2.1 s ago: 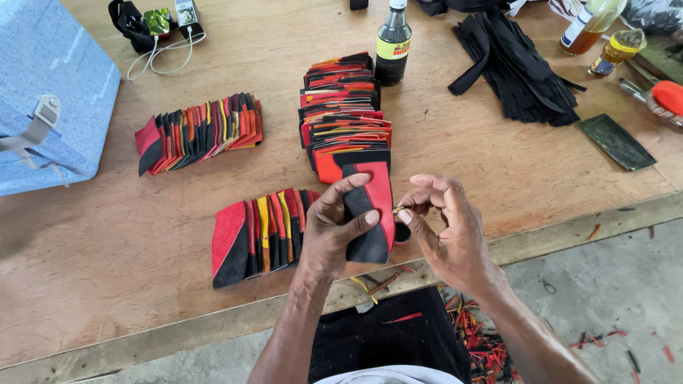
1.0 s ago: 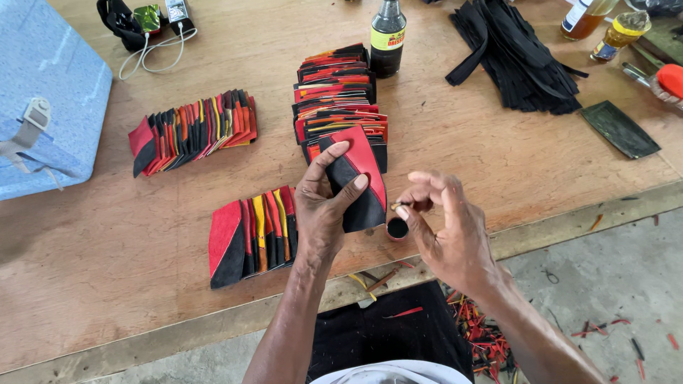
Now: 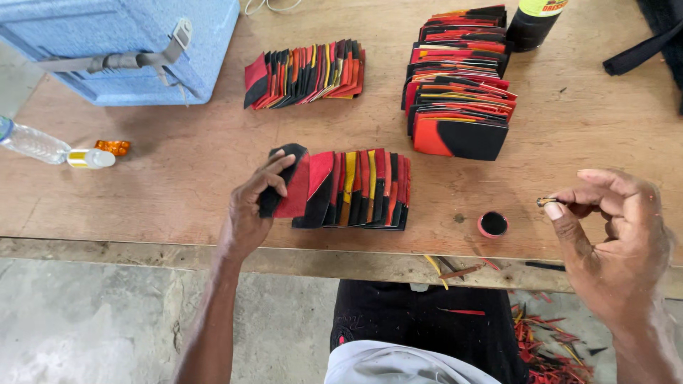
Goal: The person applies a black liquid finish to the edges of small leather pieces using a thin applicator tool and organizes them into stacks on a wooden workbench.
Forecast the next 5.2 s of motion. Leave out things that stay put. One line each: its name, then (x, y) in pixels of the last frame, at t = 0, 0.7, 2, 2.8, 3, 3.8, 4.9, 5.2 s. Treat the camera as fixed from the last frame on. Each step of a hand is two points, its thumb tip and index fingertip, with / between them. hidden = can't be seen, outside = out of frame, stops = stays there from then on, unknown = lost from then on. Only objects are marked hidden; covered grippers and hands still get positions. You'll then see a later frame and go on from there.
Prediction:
thin applicator tool: (550, 201) (538, 194) (505, 228) (511, 226) (516, 221) (551, 175) (519, 165) (521, 165)
red and black leather piece with diagonal seam: (287, 182) (309, 188) (315, 191) stops
black leather piece with orange end: (460, 139) (460, 139) (460, 139) (467, 152) (438, 124) (479, 209) (464, 219) (466, 221)
left hand: (279, 194)/(283, 190) (285, 205)/(306, 202) (420, 144)/(430, 119) (437, 143)/(434, 132) (437, 103)/(416, 83) (468, 170)/(471, 164) (468, 211)/(474, 177) (471, 214)/(477, 180)
right hand: (551, 205)/(593, 182) (540, 199)/(576, 174) (513, 233)/(506, 203) (517, 231)/(512, 201) (518, 229)/(519, 197) (552, 182)/(591, 145) (519, 171)/(552, 134) (518, 169)/(551, 134)

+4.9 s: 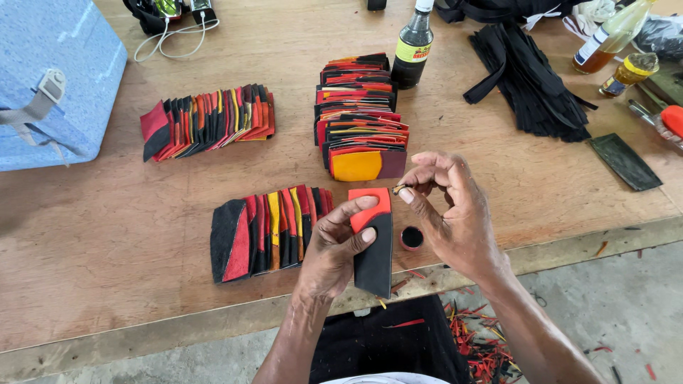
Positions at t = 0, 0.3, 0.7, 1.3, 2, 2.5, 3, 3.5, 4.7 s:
thin applicator tool: (402, 188) (403, 188) (399, 196) (396, 218) (404, 244) (414, 227) (410, 226) (412, 230) (415, 238)
black leather piece with orange end: (372, 241) (375, 242) (374, 234) (366, 208) (329, 185) (190, 245) (217, 244) (222, 249) (222, 249)
left hand: (374, 233)/(373, 203) (377, 236)/(376, 205) (375, 229)/(374, 196) (368, 203)/(364, 170) (322, 187)/(295, 145) (169, 266)/(178, 228) (199, 288)/(206, 238) (190, 297)/(218, 265) (327, 200)/(339, 166)
right hand: (403, 193)/(419, 160) (402, 191)/(419, 160) (399, 198)/(414, 168) (395, 224)/(408, 190) (404, 249)/(411, 213) (419, 233)/(431, 199) (414, 233)/(425, 200) (413, 233)/(418, 202) (418, 244)/(412, 217)

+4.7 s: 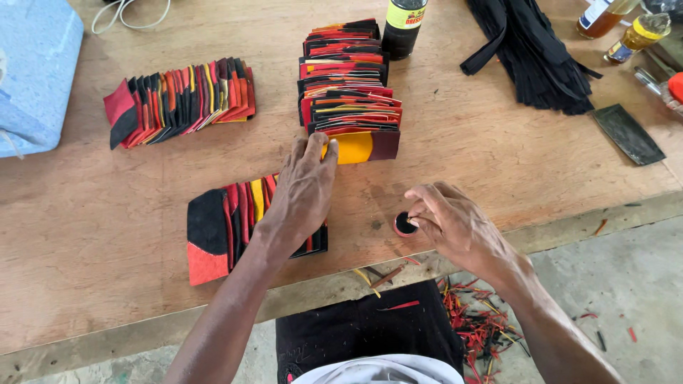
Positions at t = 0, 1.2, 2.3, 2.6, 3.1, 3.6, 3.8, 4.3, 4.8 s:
thin applicator tool: (414, 218) (427, 205) (415, 189) (413, 189) (409, 200) (401, 217) (398, 230) (423, 178) (416, 180)
yellow and maroon leather piece: (361, 147) (284, 127) (374, 240) (376, 238) (371, 214) (362, 183) (358, 178) (371, 222) (374, 220)
left hand: (319, 180)/(331, 142) (262, 133)/(247, 117) (386, 230)/(379, 197) (388, 227)/(380, 194) (383, 202)/(373, 169) (371, 171)/(357, 141) (364, 165)/(351, 137) (383, 210)/(378, 178) (388, 208)/(381, 174)
right hand: (417, 224)/(412, 196) (424, 212)/(432, 180) (416, 195)/(436, 158) (417, 194)/(435, 157) (409, 204)/(425, 169) (402, 222)/(414, 186) (396, 237)/(406, 197) (425, 182)/(449, 146) (417, 183)/(438, 149)

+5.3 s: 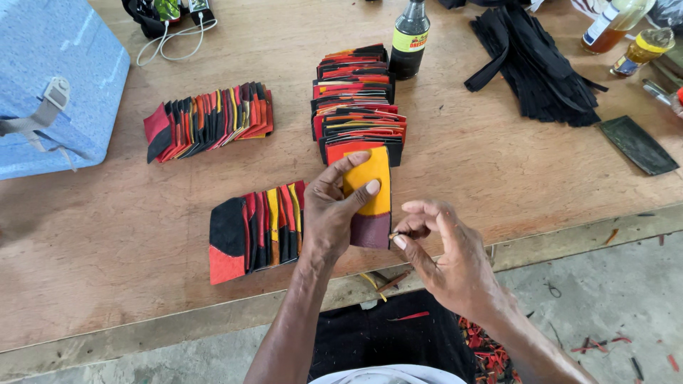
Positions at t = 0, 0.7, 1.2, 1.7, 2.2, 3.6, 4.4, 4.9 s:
thin applicator tool: (397, 235) (422, 222) (422, 222) (419, 223) (414, 230) (425, 201) (401, 195) (400, 197)
yellow and maroon leather piece: (368, 198) (188, 227) (211, 243) (221, 242) stops
orange leather piece with black end: (347, 149) (347, 149) (347, 149) (347, 149) (347, 149) (358, 219) (371, 247) (375, 246)
left hand: (377, 183)/(367, 152) (173, 256)/(173, 242) (201, 273)/(202, 248) (191, 289)/(209, 248) (317, 185)/(330, 153) (346, 204)/(340, 176) (375, 239)/(369, 206) (380, 239)/(373, 204)
right hand: (398, 241)/(410, 207) (425, 226)/(438, 196) (424, 226)/(439, 198) (424, 227)/(432, 199) (419, 235)/(411, 208) (426, 206)/(443, 174) (402, 200)/(421, 165) (402, 202)/(418, 167)

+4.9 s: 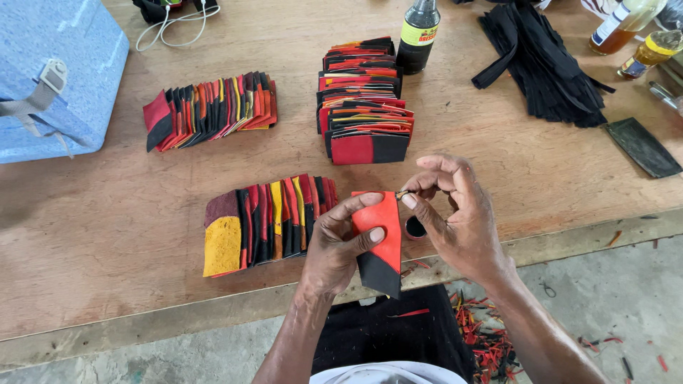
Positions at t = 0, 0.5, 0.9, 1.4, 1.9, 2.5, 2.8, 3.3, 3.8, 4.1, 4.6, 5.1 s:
thin applicator tool: (404, 193) (400, 206) (393, 220) (391, 235) (404, 218) (413, 186) (405, 199) (392, 242) (452, 184) (448, 187) (440, 189) (440, 190)
orange leather piece with black end: (378, 242) (370, 224) (361, 203) (355, 193) (361, 199) (377, 237) (374, 224) (357, 185) (160, 231) (181, 231) (205, 229) (219, 239)
left hand: (383, 235)/(377, 200) (376, 221)/(367, 180) (371, 205)/(356, 158) (365, 193)/(347, 148) (369, 200)/(355, 155) (386, 240)/(383, 191) (381, 226)/(377, 177) (364, 183)/(342, 129) (166, 234)/(157, 233) (188, 246)/(181, 244) (192, 253)/(197, 244) (174, 255)/(204, 241)
right hand: (406, 198)/(424, 162) (402, 212)/(415, 177) (392, 224)/(406, 188) (393, 240)/(403, 205) (406, 223)/(422, 186) (414, 192)/(434, 159) (407, 203)/(424, 169) (394, 250)/(403, 216) (453, 190)/(470, 172) (452, 190)/(466, 179) (444, 194)/(456, 178) (445, 194)/(455, 179)

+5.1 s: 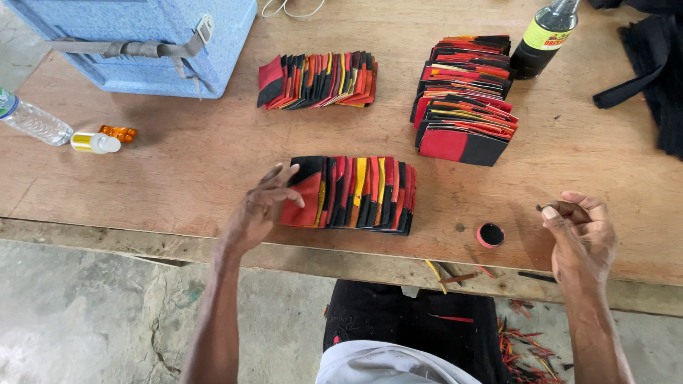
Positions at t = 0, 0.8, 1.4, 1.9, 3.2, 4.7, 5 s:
thin applicator tool: (544, 208) (555, 212) (555, 218) (523, 246) (532, 235) (521, 236) (516, 243)
half crimson, half black leather piece: (462, 147) (462, 147) (460, 159) (411, 281) (450, 271) (470, 246) (470, 229)
left hand: (270, 206)/(298, 200) (451, 168)/(461, 128) (466, 154)/(471, 131) (422, 254)/(413, 227) (467, 267)/(465, 232) (492, 244)/(488, 206) (491, 226)/(485, 191)
right hand: (549, 214)/(567, 201) (560, 218)/(579, 201) (557, 223)/(576, 205) (526, 253)/(526, 222) (533, 242)/(562, 213) (523, 241)/(550, 212) (517, 248)/(544, 219)

